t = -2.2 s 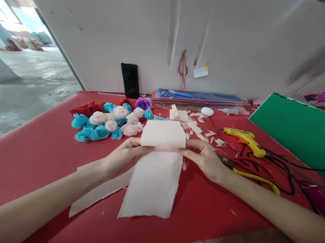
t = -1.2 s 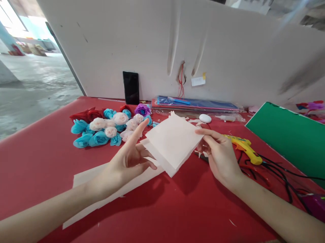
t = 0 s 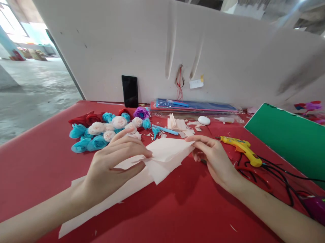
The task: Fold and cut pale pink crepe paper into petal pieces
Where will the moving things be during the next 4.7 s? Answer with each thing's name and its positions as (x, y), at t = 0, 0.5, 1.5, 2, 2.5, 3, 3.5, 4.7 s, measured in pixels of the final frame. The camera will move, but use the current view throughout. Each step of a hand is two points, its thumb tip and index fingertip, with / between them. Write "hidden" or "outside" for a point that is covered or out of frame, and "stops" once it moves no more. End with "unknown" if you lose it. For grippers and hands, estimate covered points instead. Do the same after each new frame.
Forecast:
folded pale pink crepe paper sheet: (167, 155) (164, 143) (166, 146) (168, 148) (169, 153) (161, 172) (158, 179) (158, 182)
left hand: (141, 155)/(151, 163) (144, 144)/(143, 145) (142, 140)/(143, 148) (144, 143)/(148, 146) (147, 148)/(149, 147) (153, 157)/(159, 140) (154, 161)/(161, 151) (140, 159)/(159, 148)
right hand: (193, 144)/(186, 142) (196, 136)/(187, 128) (184, 148)/(180, 138) (182, 150)/(180, 136) (180, 157)/(178, 140) (173, 174)/(169, 157) (170, 176)/(168, 160) (172, 171)/(164, 156)

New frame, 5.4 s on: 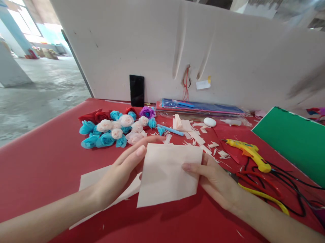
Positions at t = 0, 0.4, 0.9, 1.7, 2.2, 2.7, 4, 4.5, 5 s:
folded pale pink crepe paper sheet: (170, 173) (170, 179) (171, 177) (174, 176) (171, 174) (173, 177) (175, 215) (156, 192) (163, 192)
left hand: (150, 143)/(162, 143) (173, 169)/(176, 160) (164, 172)/(160, 182) (170, 166)/(162, 172) (169, 165)/(161, 170) (170, 168)/(164, 174) (168, 175)/(164, 189) (157, 155)/(146, 174) (162, 159)/(161, 175)
right hand: (182, 167)/(177, 155) (180, 170)/(177, 157) (192, 167)/(191, 152) (202, 152)/(206, 156) (198, 158)/(193, 157) (201, 163)/(191, 145) (185, 183)/(174, 196) (202, 179)/(200, 199) (183, 172)/(180, 179)

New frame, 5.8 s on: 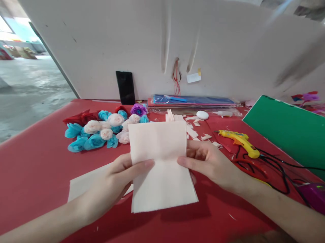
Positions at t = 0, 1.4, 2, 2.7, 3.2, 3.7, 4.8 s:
folded pale pink crepe paper sheet: (161, 167) (162, 191) (163, 195) (165, 201) (165, 200) (170, 189) (165, 231)
left hand: (154, 161)/(158, 156) (150, 171)/(149, 183) (147, 175)/(151, 194) (151, 178)/(152, 201) (149, 178)/(155, 199) (145, 174)/(154, 183) (171, 207)/(156, 230)
right hand: (176, 161)/(165, 154) (187, 164)/(182, 172) (188, 166)/(183, 177) (188, 168)/(190, 177) (179, 170)/(189, 177) (180, 162)/(190, 169) (169, 206)/(179, 220)

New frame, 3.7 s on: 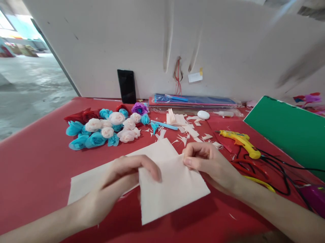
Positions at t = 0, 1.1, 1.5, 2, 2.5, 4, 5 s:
folded pale pink crepe paper sheet: (172, 188) (166, 229) (166, 233) (166, 213) (185, 189) (162, 164) (166, 181)
left hand: (146, 172)/(156, 181) (172, 206)/(157, 228) (174, 217)/(147, 229) (172, 189)/(147, 201) (174, 194)/(162, 224) unknown
right hand: (181, 162)/(192, 168) (170, 205)/(180, 219) (184, 208)/(201, 224) (164, 188)/(171, 195) (176, 164)/(181, 169) (173, 175)/(172, 169) (185, 169)/(174, 162)

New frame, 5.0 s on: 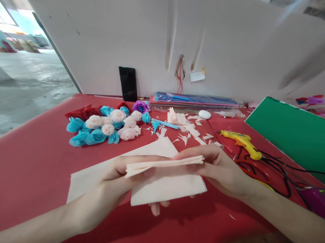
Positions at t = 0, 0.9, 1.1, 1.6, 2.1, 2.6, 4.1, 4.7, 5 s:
folded pale pink crepe paper sheet: (168, 180) (167, 195) (166, 193) (165, 184) (165, 188) (160, 192) (155, 199) (158, 197) (159, 196)
left hand: (160, 170)/(175, 166) (154, 190)/(161, 207) (153, 186)/(163, 208) (132, 172)/(156, 178) (173, 186)/(164, 200) (171, 195)/(167, 203) (173, 204)/(168, 209) (170, 195)/(169, 207) (172, 196)/(161, 211)
right hand: (187, 168)/(176, 161) (193, 175)/(197, 195) (190, 174)/(196, 191) (191, 171)/(195, 184) (184, 177)/(180, 188) (179, 181)/(167, 181) (170, 199)/(164, 181) (165, 184)/(171, 185) (166, 186)/(176, 186)

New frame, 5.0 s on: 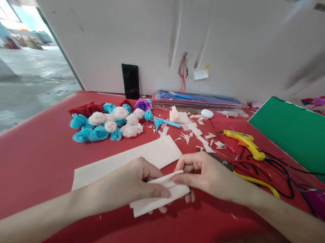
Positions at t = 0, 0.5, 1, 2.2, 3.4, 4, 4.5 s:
folded pale pink crepe paper sheet: (161, 193) (164, 194) (163, 217) (170, 184) (160, 201) (162, 207) (163, 208)
left hand: (175, 194)/(164, 208) (177, 189)/(153, 210) (180, 209)/(175, 234) (165, 162)/(163, 177) (172, 195)/(169, 215) (175, 207)/(161, 220) (180, 201)/(155, 213)
right hand: (169, 184)/(178, 184) (172, 182)/(181, 181) (166, 203)/(176, 208) (177, 169)/(181, 174) (176, 198)/(166, 182) (186, 187)/(167, 201) (190, 183)/(178, 202)

